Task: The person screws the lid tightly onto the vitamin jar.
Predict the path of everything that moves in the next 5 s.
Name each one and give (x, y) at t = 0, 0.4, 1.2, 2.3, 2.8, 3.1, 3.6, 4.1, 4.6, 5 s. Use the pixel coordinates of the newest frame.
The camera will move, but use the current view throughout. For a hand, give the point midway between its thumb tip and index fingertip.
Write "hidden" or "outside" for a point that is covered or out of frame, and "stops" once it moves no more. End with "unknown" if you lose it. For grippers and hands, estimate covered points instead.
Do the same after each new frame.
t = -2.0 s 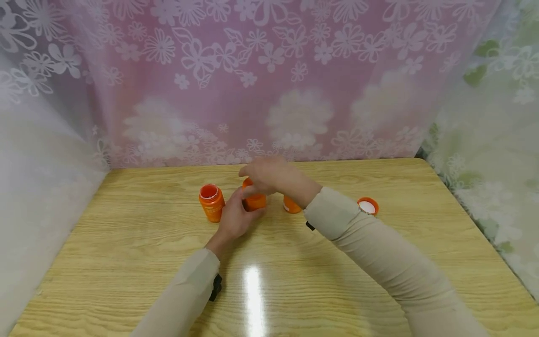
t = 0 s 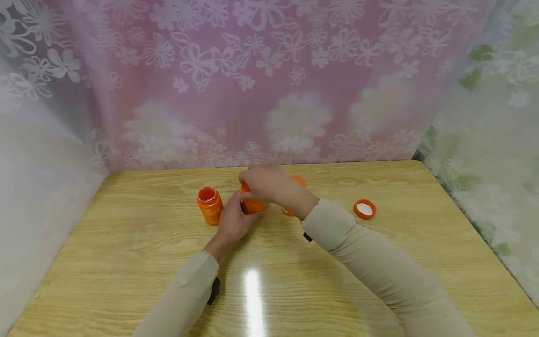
left hand: (264, 202) (262, 201) (262, 203) (256, 194) (244, 185) (224, 182) (208, 190) (213, 202) (221, 202) (222, 201)
right hand: (248, 193) (252, 195) (248, 196) (245, 189) (285, 166) (324, 171) (353, 191) (356, 200) (356, 204) (356, 204)

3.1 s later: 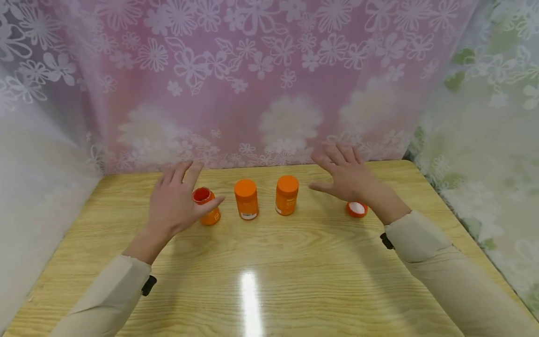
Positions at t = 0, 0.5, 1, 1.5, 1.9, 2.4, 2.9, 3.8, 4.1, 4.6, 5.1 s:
orange screw lid: (356, 209) (356, 209) (356, 209) (356, 209) (355, 207) (353, 206) (353, 207) (347, 186) (339, 175) (327, 167) (293, 161)
left hand: (218, 183) (203, 190) (208, 203) (215, 203) stops
right hand: (316, 171) (345, 190) (348, 199) (348, 203) (347, 203) (352, 207) (352, 208) (345, 186) (337, 174) (325, 167) (290, 160)

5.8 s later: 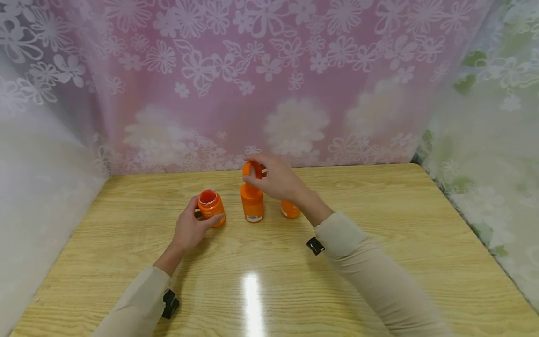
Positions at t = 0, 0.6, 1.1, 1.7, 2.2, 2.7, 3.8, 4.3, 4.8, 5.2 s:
orange screw lid: (252, 172) (223, 178) (206, 187) (204, 191) (206, 194) (206, 196) (206, 197) (203, 197) stops
right hand: (249, 170) (221, 177) (208, 186) (210, 198) (211, 202) (212, 204) (204, 200) (204, 194) (203, 203) (203, 198)

